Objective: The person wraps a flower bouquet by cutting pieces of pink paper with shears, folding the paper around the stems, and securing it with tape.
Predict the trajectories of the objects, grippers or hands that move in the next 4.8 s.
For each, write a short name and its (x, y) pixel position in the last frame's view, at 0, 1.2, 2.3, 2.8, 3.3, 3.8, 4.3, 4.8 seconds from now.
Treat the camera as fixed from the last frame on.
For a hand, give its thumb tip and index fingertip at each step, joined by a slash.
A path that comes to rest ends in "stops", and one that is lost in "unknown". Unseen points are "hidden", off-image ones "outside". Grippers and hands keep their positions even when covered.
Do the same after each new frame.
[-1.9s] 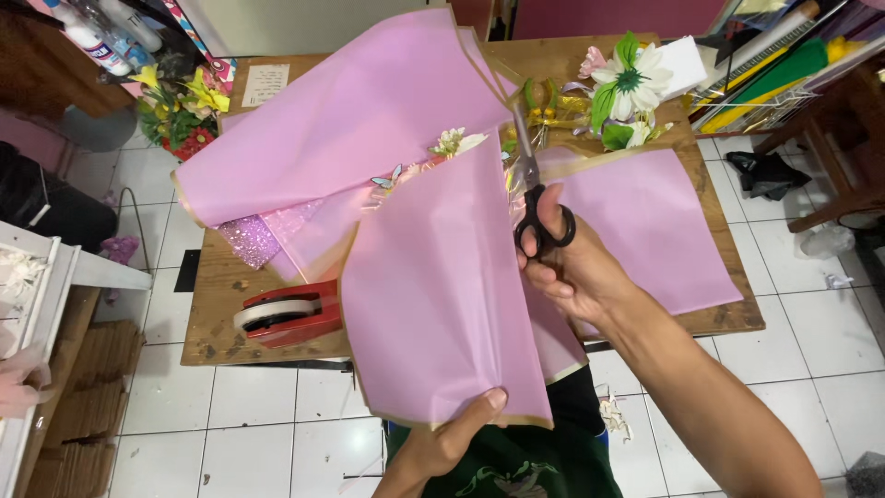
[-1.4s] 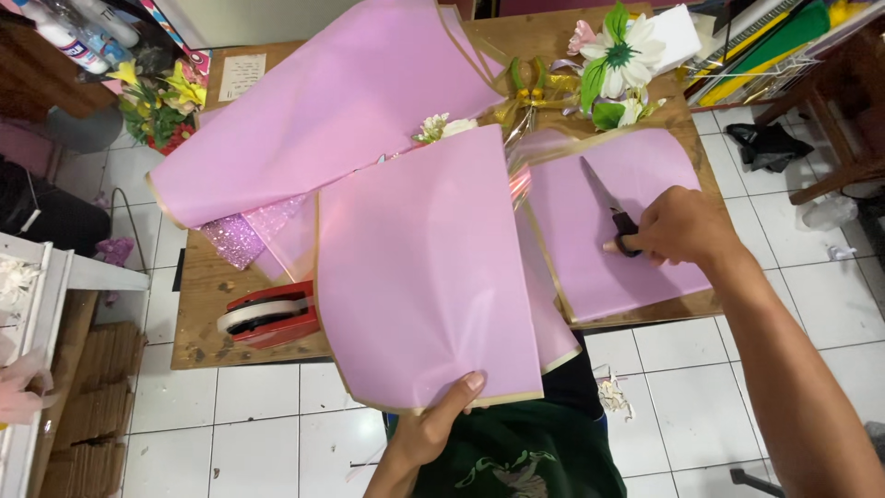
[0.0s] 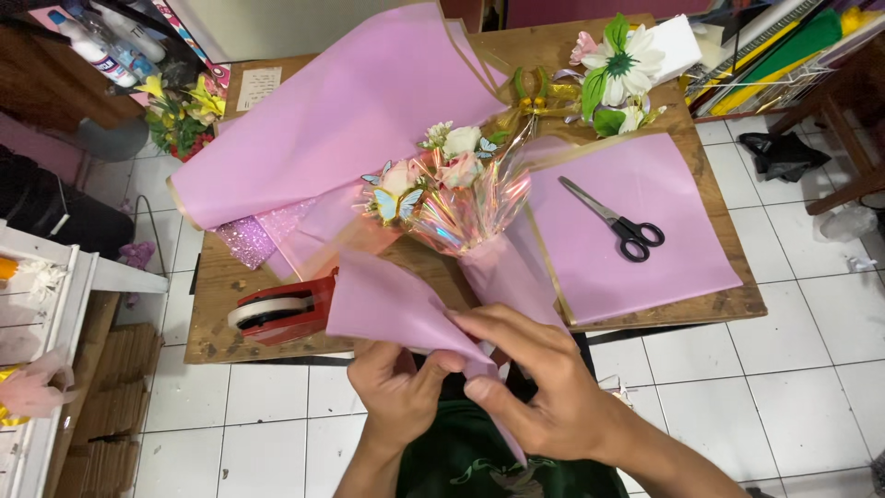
rose bouquet with butterflies: (467, 221) (467, 221) (467, 221) (467, 221) (472, 224) (463, 204) (601, 141) (599, 140)
pink gold-edged paper sheet: (408, 315) (467, 306) (444, 342) (418, 318) (318, 401) (345, 420) (392, 381) (454, 201)
pink gold-edged paper sheet: (412, 310) (453, 279) (598, 281) (621, 218) (654, 221) stops
left hand: (450, 351)/(438, 340) (494, 329)/(500, 318) (409, 277)/(403, 273) (324, 263)/(297, 312) (247, 377)/(242, 387) (286, 407)/(274, 423) (359, 337)/(329, 359) (396, 243)/(377, 247)
right hand: (467, 380)/(451, 314) (531, 258)/(530, 244) (625, 213)/(632, 212) (644, 169)/(668, 130) (467, 276)/(500, 240) (463, 261)/(511, 226) (572, 181)/(630, 187) (566, 225)/(550, 262)

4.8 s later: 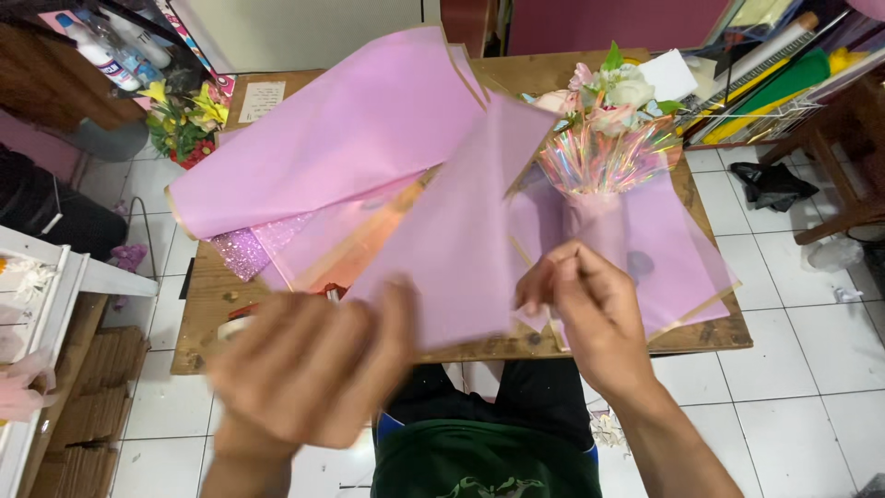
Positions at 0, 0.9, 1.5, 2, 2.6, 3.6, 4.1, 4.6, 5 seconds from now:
pink gold-edged paper sheet: (449, 242) (436, 286) (436, 287) (437, 283) (445, 274) (475, 274) (475, 278) (472, 278) (460, 262)
left hand: (390, 282)/(372, 283) (376, 365)/(389, 373) (374, 367)/(380, 393) (379, 355)/(370, 391) (435, 329)/(427, 368) (476, 331)/(472, 310) (460, 335)/(472, 296) stops
right hand: (558, 263)/(542, 297) (498, 297)/(510, 242) (512, 254)/(518, 237) (483, 334)/(475, 308) (441, 339)/(451, 352) (517, 326)/(501, 307) (506, 338)/(488, 328) (504, 344)/(484, 330) (479, 334)/(435, 304)

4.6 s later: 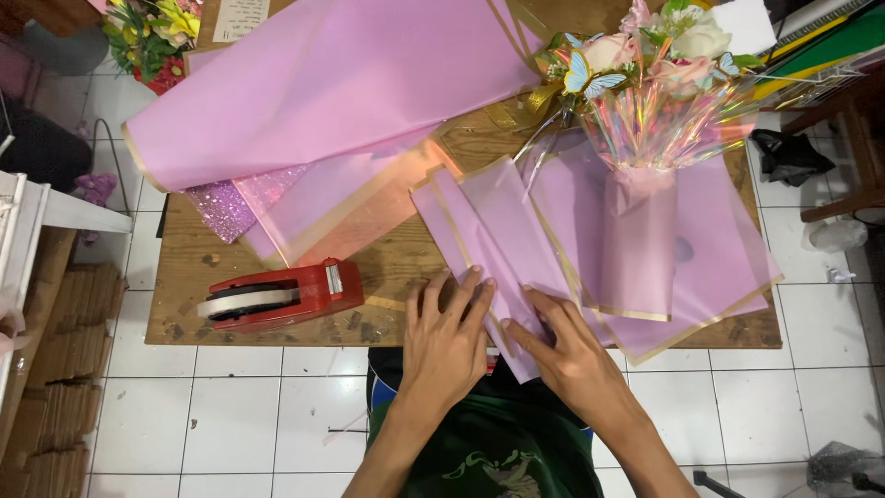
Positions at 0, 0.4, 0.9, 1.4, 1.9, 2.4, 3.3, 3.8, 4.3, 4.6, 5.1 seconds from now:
pink gold-edged paper sheet: (498, 260) (489, 244) (504, 274) (499, 270) (503, 251) (505, 269) (521, 278) (508, 269) stops
left hand: (480, 324)/(493, 281) (485, 320)/(491, 278) (482, 324)/(483, 281) (481, 321)/(484, 281) (481, 323)/(482, 311) (484, 320)/(485, 294) (483, 318)/(489, 287) (484, 309)/(490, 282) (508, 318)/(489, 279) (510, 318)/(483, 277) (516, 318)/(490, 280)
right hand: (529, 338)/(508, 322) (510, 335)/(460, 297) (310, 297)/(308, 294) (341, 283)/(340, 285) (374, 255)/(383, 264) (323, 268)/(222, 242) (413, 266)/(325, 192) (509, 277)/(453, 212) (501, 277)/(490, 258) (481, 291)/(448, 208) (604, 223)/(655, 218)

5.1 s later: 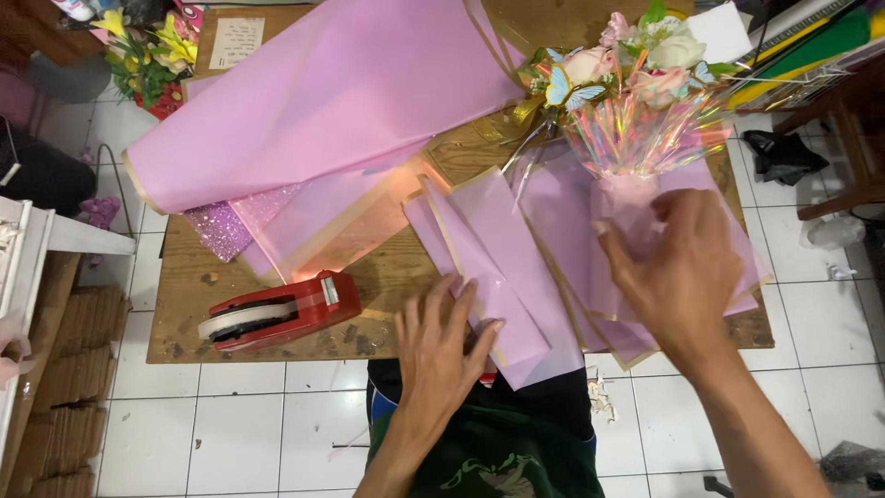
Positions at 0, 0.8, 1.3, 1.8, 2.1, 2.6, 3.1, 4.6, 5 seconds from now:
rose bouquet with butterflies: (633, 149) (622, 210) (493, 321) (477, 325) (474, 329) (465, 345) (463, 360) (460, 356) (456, 359)
pink gold-edged paper sheet: (494, 274) (444, 255) (412, 216) (403, 214) (401, 219) (410, 224) (431, 229) (454, 237) (455, 236)
left hand: (505, 326)/(478, 289) (443, 289)/(398, 267) (463, 353)/(428, 356) (448, 364)/(435, 356) (458, 372)/(444, 360) (447, 393)/(426, 370) (452, 404)/(436, 383) (482, 406)/(415, 387) (480, 414)/(419, 410)
right hand: (586, 230)/(635, 224) (591, 298)/(621, 231) (497, 366)/(494, 325) (485, 360)/(490, 323) (474, 367)/(490, 336) (510, 375)/(502, 400) (494, 397)/(477, 393) (474, 406)/(464, 416) (466, 413)/(446, 381)

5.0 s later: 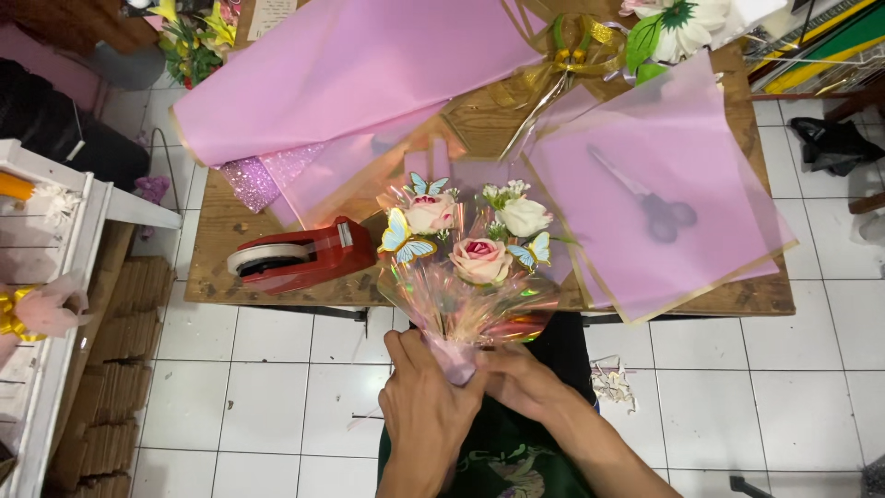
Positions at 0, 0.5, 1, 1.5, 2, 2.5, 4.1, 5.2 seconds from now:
rose bouquet with butterflies: (465, 304) (460, 319) (467, 313) (410, 202) (384, 186) (398, 212) (492, 231) (460, 252)
red tape dispenser: (304, 256) (304, 256) (304, 256) (298, 245) (289, 240) (279, 237) (294, 253) (302, 255)
pink gold-edged paper sheet: (467, 187) (465, 200) (467, 191) (366, 81) (325, 80) (366, 89) (462, 112) (428, 81)
left hand: (485, 353)/(428, 348) (479, 386)/(423, 362) (469, 388)/(418, 345) (333, 241)/(331, 239) (316, 232)/(321, 226) (351, 242)/(357, 234) (348, 248)/(361, 250) (401, 304)/(404, 301)
right hand: (472, 356)/(456, 330) (445, 376)/(428, 347) (462, 368)/(420, 339) (397, 251)/(382, 218) (384, 221)/(351, 219) (384, 248)/(365, 234) (472, 266)/(449, 237) (453, 302)/(406, 289)

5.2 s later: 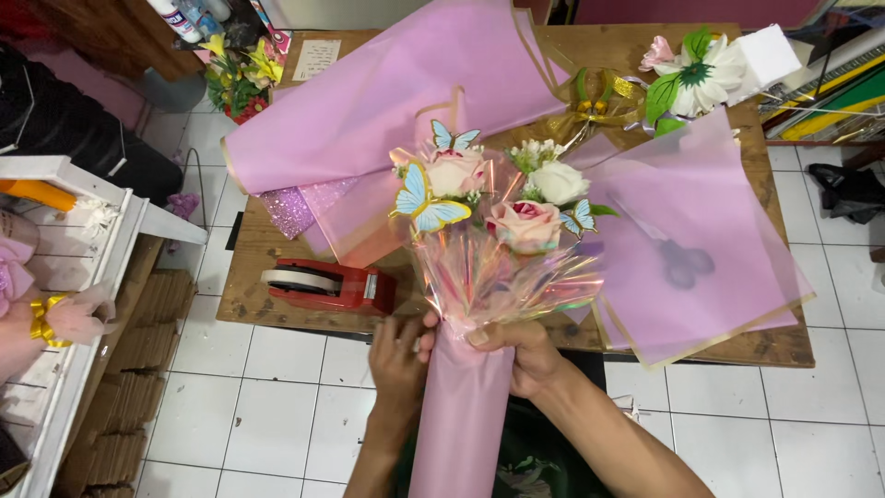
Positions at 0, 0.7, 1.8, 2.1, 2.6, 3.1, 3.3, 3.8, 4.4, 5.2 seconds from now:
rose bouquet with butterflies: (484, 293) (516, 272) (498, 272) (494, 271) (475, 254) (472, 255) (468, 255) (439, 253) (405, 265) (386, 268)
pink gold-edged paper sheet: (463, 138) (490, 123) (498, 131) (493, 115) (466, 121) (452, 122) (438, 120) (376, 123) (345, 111) (307, 101)
left hand: (423, 337)/(424, 334) (412, 296)/(426, 290) (482, 320)/(474, 307) (490, 306)/(480, 278) (459, 297)/(451, 285) (465, 294)/(458, 275) (465, 297)/(442, 258) (451, 299)/(440, 270) (411, 320)/(457, 298) (398, 324)/(429, 288)
right hand: (476, 342)/(431, 325) (517, 318)/(454, 278) (477, 311)/(460, 276) (484, 302)/(469, 272) (519, 309)/(491, 263) (505, 291)/(504, 278) (503, 295)/(522, 263) (505, 293)/(510, 274) (468, 305)/(463, 309) (446, 312)/(449, 310)

